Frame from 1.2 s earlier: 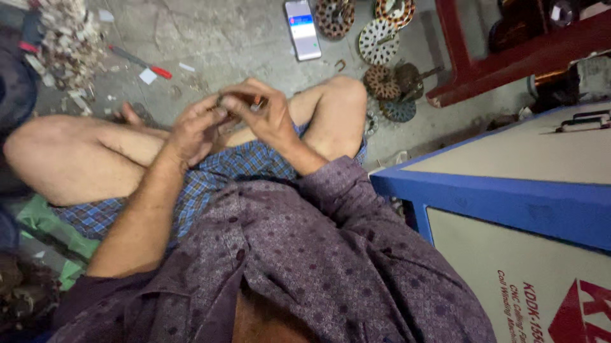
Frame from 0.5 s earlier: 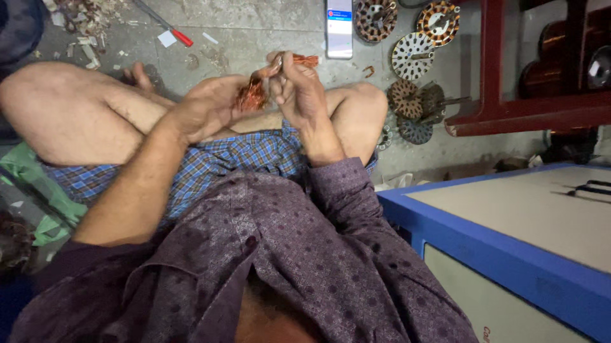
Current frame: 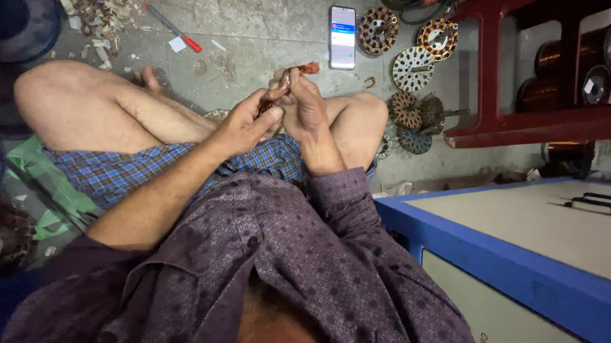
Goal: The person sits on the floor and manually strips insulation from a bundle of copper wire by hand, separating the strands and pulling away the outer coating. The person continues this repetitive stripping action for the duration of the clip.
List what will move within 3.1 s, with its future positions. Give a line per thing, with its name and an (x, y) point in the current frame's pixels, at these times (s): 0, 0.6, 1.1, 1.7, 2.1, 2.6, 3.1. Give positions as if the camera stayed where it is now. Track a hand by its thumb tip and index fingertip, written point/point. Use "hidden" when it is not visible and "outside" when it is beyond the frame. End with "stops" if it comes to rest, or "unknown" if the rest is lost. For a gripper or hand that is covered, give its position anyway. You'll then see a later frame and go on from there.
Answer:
copper wire bundle: (284, 84) (268, 93) (258, 88) (240, 71) (243, 40) outside outside
left hand: (281, 113)/(285, 102) (262, 114)/(264, 108) (254, 86)/(252, 76) (228, 52)/(248, 57) (257, 28)/(257, 46) outside outside
right hand: (297, 73)/(279, 78) (272, 104)/(288, 68) (265, 86)/(259, 91) (258, 93)/(251, 85) (251, 79)/(245, 67) outside outside

